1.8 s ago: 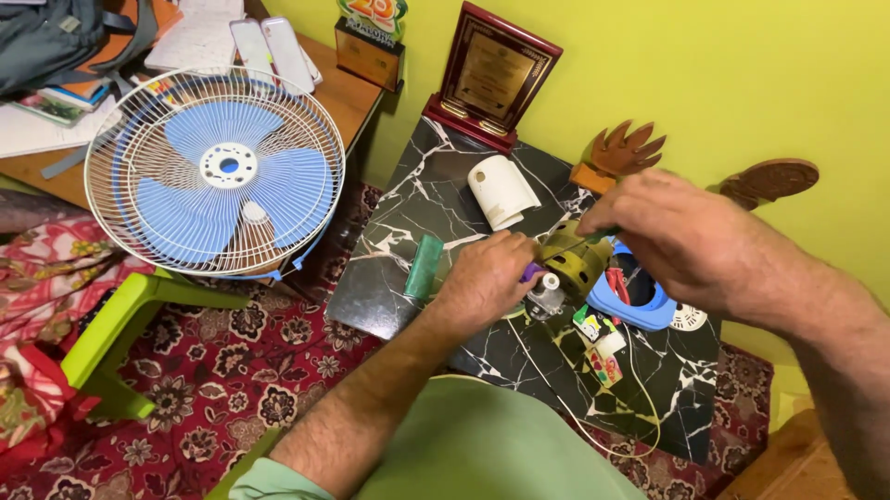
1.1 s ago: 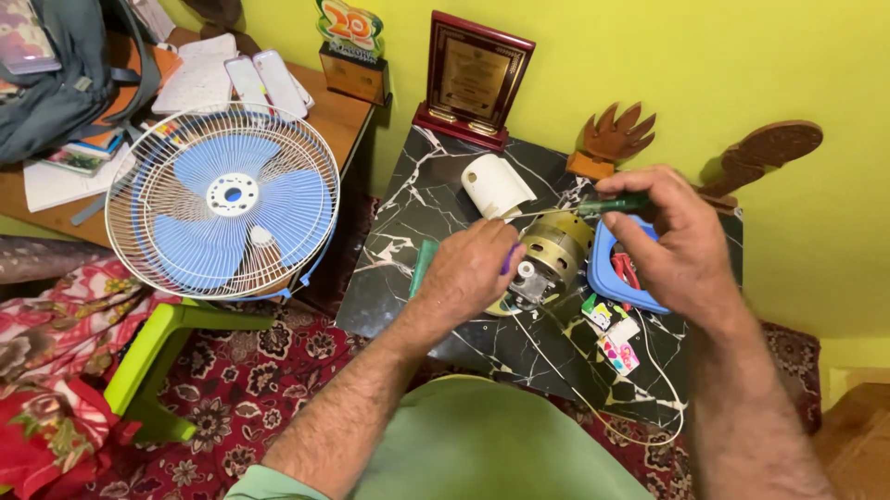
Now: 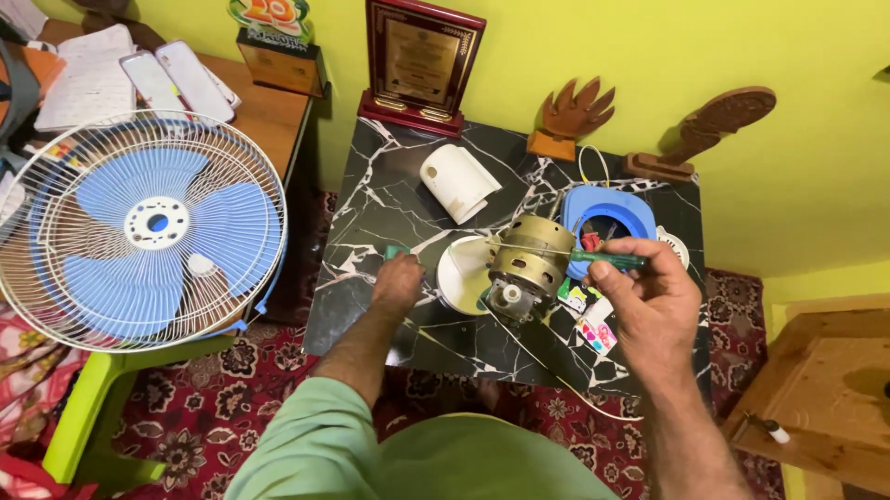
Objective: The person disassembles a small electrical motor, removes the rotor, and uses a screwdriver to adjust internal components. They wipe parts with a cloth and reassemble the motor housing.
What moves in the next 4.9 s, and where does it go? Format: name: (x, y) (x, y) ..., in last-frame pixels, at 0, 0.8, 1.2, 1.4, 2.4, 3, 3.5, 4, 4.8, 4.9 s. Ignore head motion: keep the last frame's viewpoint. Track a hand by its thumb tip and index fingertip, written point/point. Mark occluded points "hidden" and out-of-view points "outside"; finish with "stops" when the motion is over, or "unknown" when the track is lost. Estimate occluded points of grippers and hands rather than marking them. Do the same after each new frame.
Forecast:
green-handled screwdriver: (573, 256) (541, 310) (537, 310) (528, 327) hidden hidden hidden hidden (645, 275) (603, 274)
purple cloth: (439, 287) (476, 324) (475, 324) (474, 319) (473, 317) (471, 322) (470, 326) (470, 325) (468, 318) (470, 317)
left hand: (414, 282)/(420, 274) (517, 329)/(464, 273) (507, 324)/(468, 282) (506, 321)/(467, 280) (508, 320)/(470, 279) (510, 322)/(468, 281) (508, 330)/(473, 281) (506, 331)/(480, 288) (511, 337)/(487, 283) (510, 335)/(485, 281)
right hand: (601, 267)/(609, 248) (555, 293)/(566, 274) (547, 299)/(559, 279) (532, 326)/(549, 299) (570, 320)/(529, 296) (583, 335)/(524, 312) (576, 348)/(523, 320) (566, 348)/(525, 303) (637, 272)/(608, 247) (595, 280)/(582, 277)

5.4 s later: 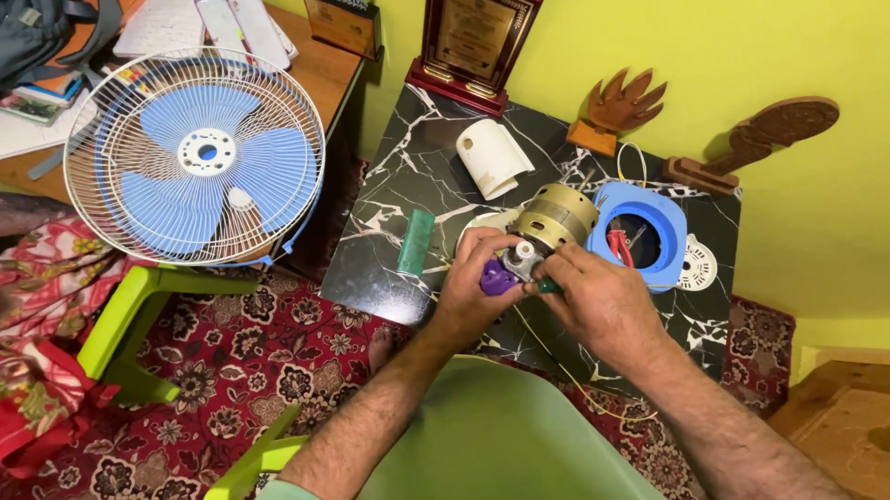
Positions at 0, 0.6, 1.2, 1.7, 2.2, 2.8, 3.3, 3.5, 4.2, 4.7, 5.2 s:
green-handled screwdriver: (547, 286) (540, 285) (546, 286) (653, 268) (553, 305) (554, 298) (625, 292) (624, 283) (591, 294) (585, 298) (606, 296)
purple cloth: (496, 278) (497, 277) (496, 278) (477, 300) (528, 334) (502, 337) (498, 284) (507, 281) (505, 274) (509, 291) (519, 283)
metal gearbox cover with white knob: (521, 260) (521, 260) (521, 260) (521, 260) (521, 260) (521, 260) (521, 260) (521, 260) (535, 260) (542, 260) (555, 253)
left hand: (524, 292)/(518, 241) (529, 293)/(519, 242) (525, 295)/(520, 241) (477, 270)/(473, 255) (540, 318)/(542, 324) (508, 314)/(508, 313) (516, 268)/(505, 238) (536, 274)/(528, 248) (531, 259)/(528, 246) (530, 264)/(531, 249) (544, 258)/(541, 242)
right hand: (537, 296)/(543, 271) (536, 293)/(537, 272) (539, 294)/(535, 274) (622, 259)/(624, 253) (540, 304)/(545, 310) (543, 299)/(546, 313) (606, 277)/(597, 275) (603, 265)/(592, 258) (558, 284)/(569, 267) (560, 286)/(568, 279) (570, 280)/(576, 271)

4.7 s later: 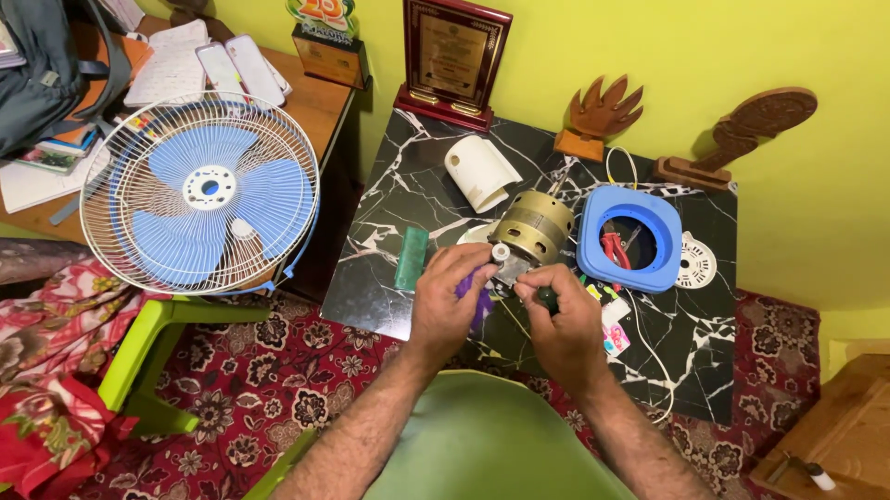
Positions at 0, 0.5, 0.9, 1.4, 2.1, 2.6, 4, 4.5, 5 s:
green-handled screwdriver: (547, 299) (565, 296) (526, 242) (501, 210) (579, 263) (609, 325) (507, 277) (562, 248) (567, 273)
purple cloth: (474, 297) (477, 288) (467, 293) (445, 293) (402, 250) (400, 219) (429, 255) (432, 257) (435, 263)
metal gearbox cover with white knob: (508, 265) (516, 258) (472, 230) (450, 237) (400, 215) (410, 199) (403, 193) stops
small dark gear: hidden hidden hidden hidden (493, 263) (493, 263) (491, 266) (515, 246) (511, 260)
left hand: (492, 269)/(493, 255) (499, 263)/(496, 247) (471, 241)/(479, 237) (442, 248)/(456, 241) (396, 216)/(402, 223) (413, 195)/(403, 197) (453, 244)/(455, 240) (456, 247)/(459, 244) (463, 248)/(468, 243)
right hand: (523, 288)/(530, 281) (530, 283)/(535, 273) (491, 247)/(495, 236) (463, 220)/(458, 198) (547, 251)/(536, 250) (585, 307)/(573, 309) (523, 293)/(498, 263) (531, 261)/(524, 246) (526, 270)/(527, 262)

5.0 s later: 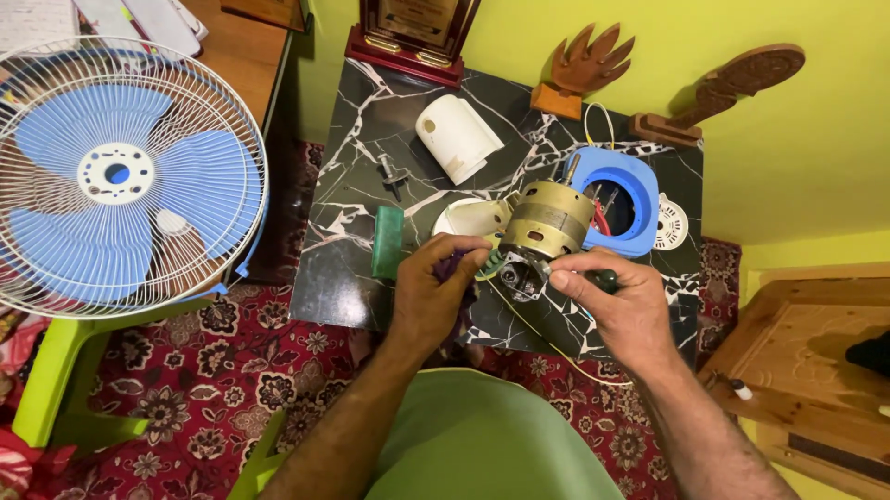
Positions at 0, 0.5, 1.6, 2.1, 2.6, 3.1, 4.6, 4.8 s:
green-handled screwdriver: (602, 282) (613, 272) (550, 300) (544, 296) (574, 287) (552, 292) (631, 285) (587, 279)
purple cloth: (451, 274) (461, 284) (465, 297) (467, 297) (463, 290) (465, 296) (460, 289) (472, 317)
small dark gear: (540, 268) (544, 263) (513, 274) stops
left hand: (484, 256)/(487, 248) (488, 257)/(494, 248) (494, 266)/(500, 256) (497, 268)/(499, 255) (498, 269)/(498, 259) (498, 271)/(501, 259) (488, 263)/(489, 261) (503, 264)/(499, 259)
right hand: (557, 279)/(554, 268) (564, 270)/(562, 264) (533, 288)/(516, 269) (541, 289)/(517, 272) (540, 287)/(530, 260) (521, 284)/(522, 263) (585, 267)/(598, 261) (559, 273)/(573, 265)

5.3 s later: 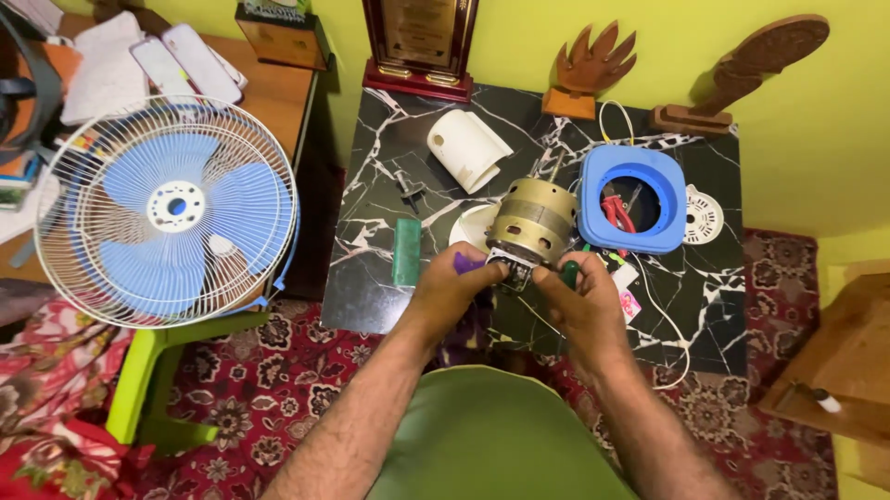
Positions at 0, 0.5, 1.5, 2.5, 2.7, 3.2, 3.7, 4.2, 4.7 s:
green-handled screwdriver: (569, 276) (557, 309) (576, 296) (564, 246) (566, 247) (559, 258) (641, 252) (638, 258) (621, 250)
purple cloth: (470, 292) (465, 321) (461, 296) (460, 293) (458, 292) (458, 290) (402, 245) (390, 208) (396, 209)
left hand: (502, 270)/(490, 272) (509, 272)/(492, 273) (491, 267)/(487, 268) (478, 251)/(487, 265) (483, 257)/(489, 261) (485, 259)/(492, 258) (398, 212)/(399, 210) (402, 176)/(383, 186) (406, 182)/(392, 193)
right hand: (541, 271)/(556, 271) (548, 292)/(543, 293) (544, 286)/(548, 281) (535, 281)/(507, 264) (534, 287)/(508, 266) (529, 288)/(503, 264) (609, 228)/(601, 223) (619, 239)/(602, 246) (601, 236)/(585, 244)

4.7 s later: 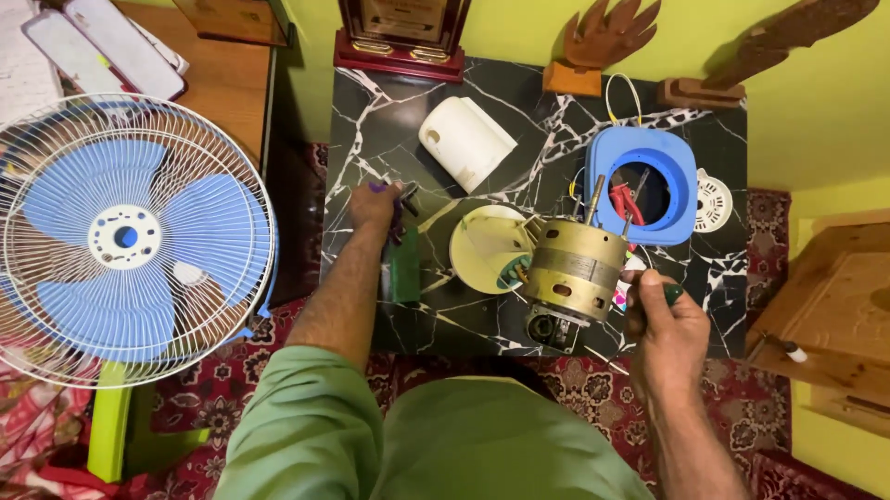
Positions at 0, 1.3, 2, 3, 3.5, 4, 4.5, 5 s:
green-handled screwdriver: (670, 294) (741, 300) (621, 350) (629, 356) (645, 351) (652, 344) (643, 344) (640, 324)
purple cloth: (392, 214) (429, 309) (494, 380) (540, 391) (558, 398) (565, 390) stops
metal gearbox cover with white knob: (406, 199) (422, 233) (506, 305) (550, 312) (563, 310) (563, 311) (565, 316) (568, 307)
left hand: (401, 185)/(385, 195) (411, 243)/(424, 245) (492, 298)/(512, 299) (536, 309)/(558, 311) (552, 314)/(572, 310) (553, 317)/(573, 309) (552, 318)/(574, 306) (562, 319)/(575, 310)
right hand: (647, 277)/(627, 282) (716, 275)/(701, 285) (563, 338)/(558, 314) (580, 334)/(587, 325) (592, 331)/(600, 323) (599, 332)/(603, 313) (592, 335)/(592, 318) (598, 318)/(592, 306)

